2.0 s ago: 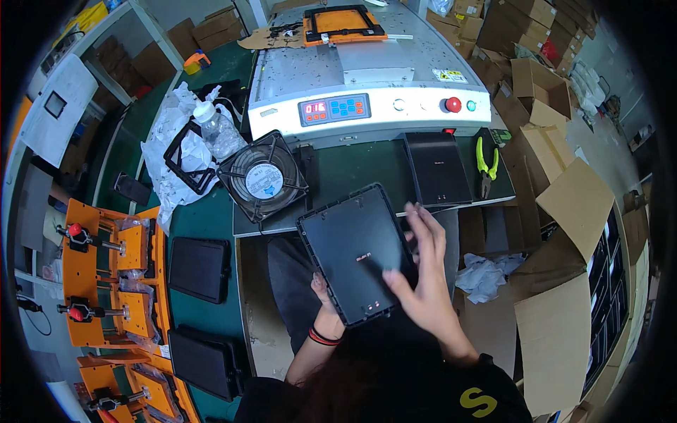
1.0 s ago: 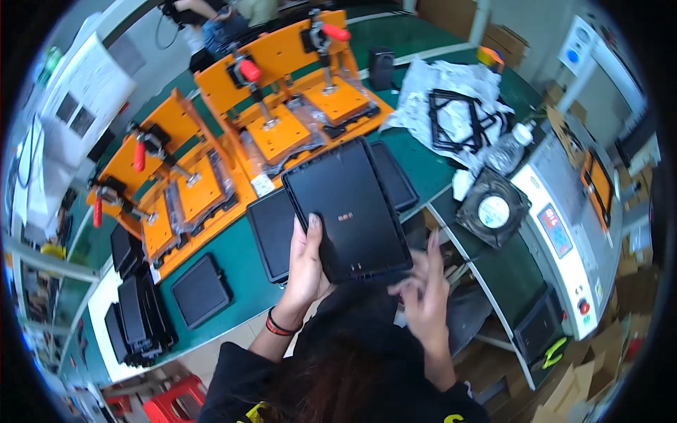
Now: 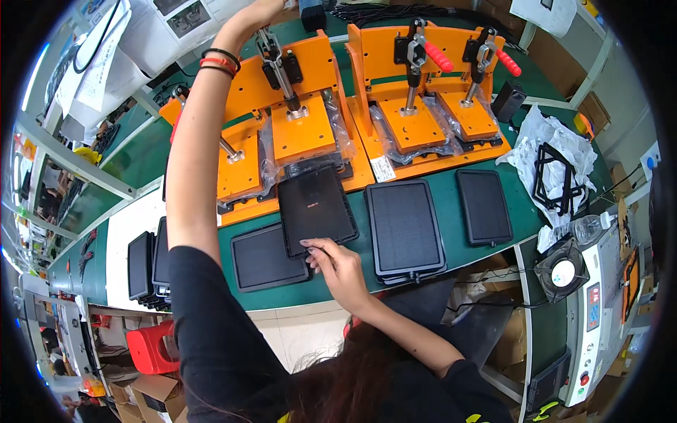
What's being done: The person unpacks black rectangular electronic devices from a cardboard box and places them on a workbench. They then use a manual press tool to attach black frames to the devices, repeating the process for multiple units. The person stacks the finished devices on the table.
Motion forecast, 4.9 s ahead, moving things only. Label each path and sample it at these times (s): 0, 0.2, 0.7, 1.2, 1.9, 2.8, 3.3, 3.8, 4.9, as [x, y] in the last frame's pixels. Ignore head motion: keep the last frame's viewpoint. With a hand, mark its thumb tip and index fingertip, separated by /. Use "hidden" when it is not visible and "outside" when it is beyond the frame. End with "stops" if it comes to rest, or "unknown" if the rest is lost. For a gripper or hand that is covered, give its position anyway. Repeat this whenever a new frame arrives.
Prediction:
black rectangular device: [316, 209] [327, 231] [342, 279] [334, 265] [312, 169] [308, 155] stops
black rectangular device: hidden [315, 165] [315, 165] [315, 165] hidden hidden [309, 168] [309, 173] [332, 250]
left hand: outside [280, 17]/[259, 2] [299, 188]/[303, 175] [297, 180]/[300, 166] [291, 175]/[296, 158] [263, 164]/[250, 155] [256, 139]/[280, 137] [255, 118]/[276, 115] [249, 84]/[221, 77]
right hand: [316, 253]/[305, 245] [330, 274]/[320, 265] [349, 334]/[341, 322] [338, 316]/[330, 304] [303, 184]/[297, 185] [303, 162]/[298, 172] [302, 166]/[296, 177] [298, 172]/[290, 184] [330, 287]/[325, 296]

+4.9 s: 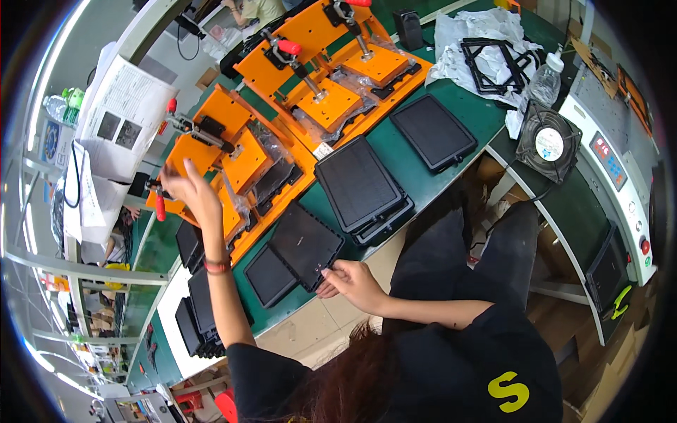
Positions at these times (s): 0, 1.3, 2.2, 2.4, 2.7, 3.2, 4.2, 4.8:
black rectangular device: [306, 245] [381, 237] [423, 117] [425, 126] [442, 128] hidden hidden hidden
left hand: [183, 163]/[167, 168] [332, 136]/[362, 142] [422, 55]/[425, 74] [423, 71]/[424, 87] [432, 89]/[432, 84] [553, 266]/[557, 264] [593, 336]/[626, 282] [596, 239]/[613, 199]
right hand: [321, 276]/[323, 286] [420, 269]/[416, 282] [443, 155]/[443, 166] [439, 159]/[447, 170] [459, 170]/[469, 179] unknown

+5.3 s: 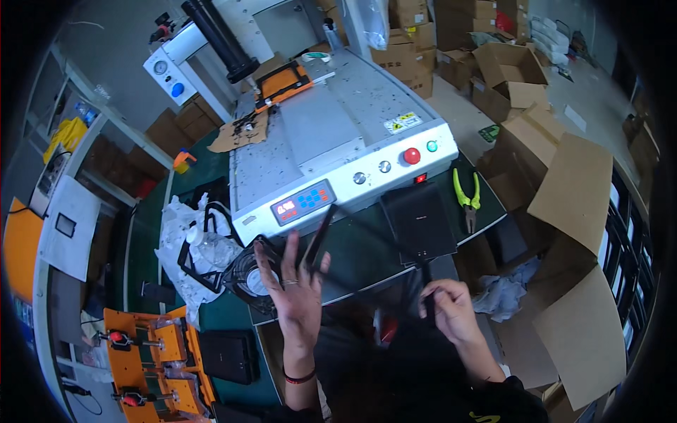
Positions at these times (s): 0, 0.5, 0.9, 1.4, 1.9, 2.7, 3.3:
black plastic frame: [365, 270] [470, 215] [467, 217] [463, 218] [471, 205] [492, 205] [471, 205]
left hand: [282, 318]/[263, 242] [354, 240]/[355, 241] [345, 240]/[355, 257] [323, 243]/[347, 251] [339, 245]/[346, 247] [369, 263]/[354, 222] [352, 276]/[331, 232]
right hand: [437, 294]/[424, 292] [495, 265]/[481, 264] [491, 266]/[478, 263] [489, 265]/[475, 264] [484, 262]/[478, 254] [501, 263]/[488, 259] [495, 263]/[479, 261]

